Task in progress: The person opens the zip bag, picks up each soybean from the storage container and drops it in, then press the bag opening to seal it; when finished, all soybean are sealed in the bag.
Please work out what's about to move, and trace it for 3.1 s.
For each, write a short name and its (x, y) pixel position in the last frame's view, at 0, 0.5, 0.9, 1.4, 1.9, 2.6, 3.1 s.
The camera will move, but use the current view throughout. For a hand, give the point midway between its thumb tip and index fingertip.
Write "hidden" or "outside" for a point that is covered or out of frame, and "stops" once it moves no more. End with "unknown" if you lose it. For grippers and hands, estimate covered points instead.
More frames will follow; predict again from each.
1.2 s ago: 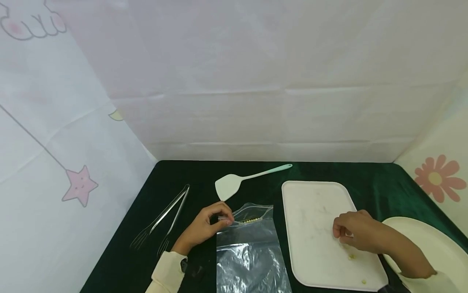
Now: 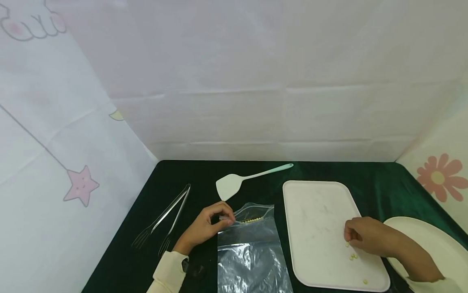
small yellow soybean: (348, 242) (328, 215) (310, 206) (286, 202) (268, 203) hidden hidden
right hand: (342, 241) (323, 218) (306, 208) (283, 203) (263, 203) (269, 203) unknown

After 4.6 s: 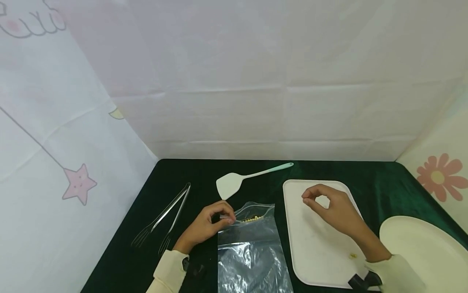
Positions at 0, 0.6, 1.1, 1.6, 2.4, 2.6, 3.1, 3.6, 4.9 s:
small yellow soybean: (303, 199) (278, 195) (263, 203) hidden hidden hidden hidden hidden hidden
small yellow soybean: hidden hidden hidden hidden (352, 253) (351, 254) (348, 242) (320, 210) (265, 201)
right hand: (298, 200) (274, 197) (259, 203) (281, 203) (346, 253) (345, 254) (342, 244) (315, 211) (260, 201)

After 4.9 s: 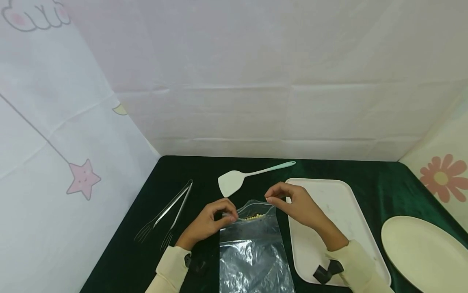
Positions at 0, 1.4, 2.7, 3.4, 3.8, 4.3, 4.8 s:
small yellow soybean: hidden (359, 243) (328, 225) (285, 211) (273, 205) (265, 203) hidden
right hand: (262, 199) (353, 244) (324, 228) (281, 211) (269, 206) (259, 203) (267, 201)

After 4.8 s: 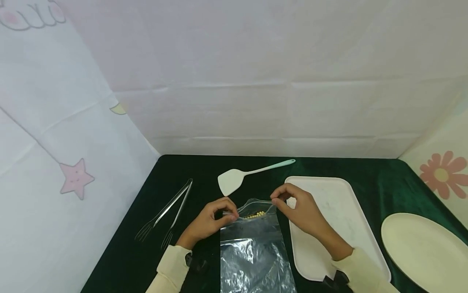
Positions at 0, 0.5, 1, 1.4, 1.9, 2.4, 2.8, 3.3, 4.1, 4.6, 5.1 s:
small yellow soybean: (349, 252) (349, 252) (345, 248) (338, 246) (313, 217) (288, 202) (273, 197) (261, 199) (261, 203) hidden hidden
right hand: (267, 200) (319, 221) (339, 248) (332, 246) (307, 218) (284, 202) (268, 199) (255, 200) (255, 204) (299, 213) (336, 247)

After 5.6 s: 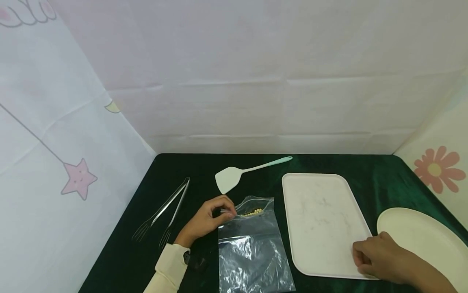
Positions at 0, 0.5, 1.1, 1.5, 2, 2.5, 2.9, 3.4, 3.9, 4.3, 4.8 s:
small yellow soybean: (359, 269) (344, 248) (316, 215) (298, 201) (278, 197) (268, 195) (265, 194) (264, 195) (263, 198) hidden hidden
right hand: (352, 268) (338, 252) (309, 215) (294, 203) (275, 198) (263, 196) (261, 195) (260, 196) (257, 200) (257, 200) (265, 196)

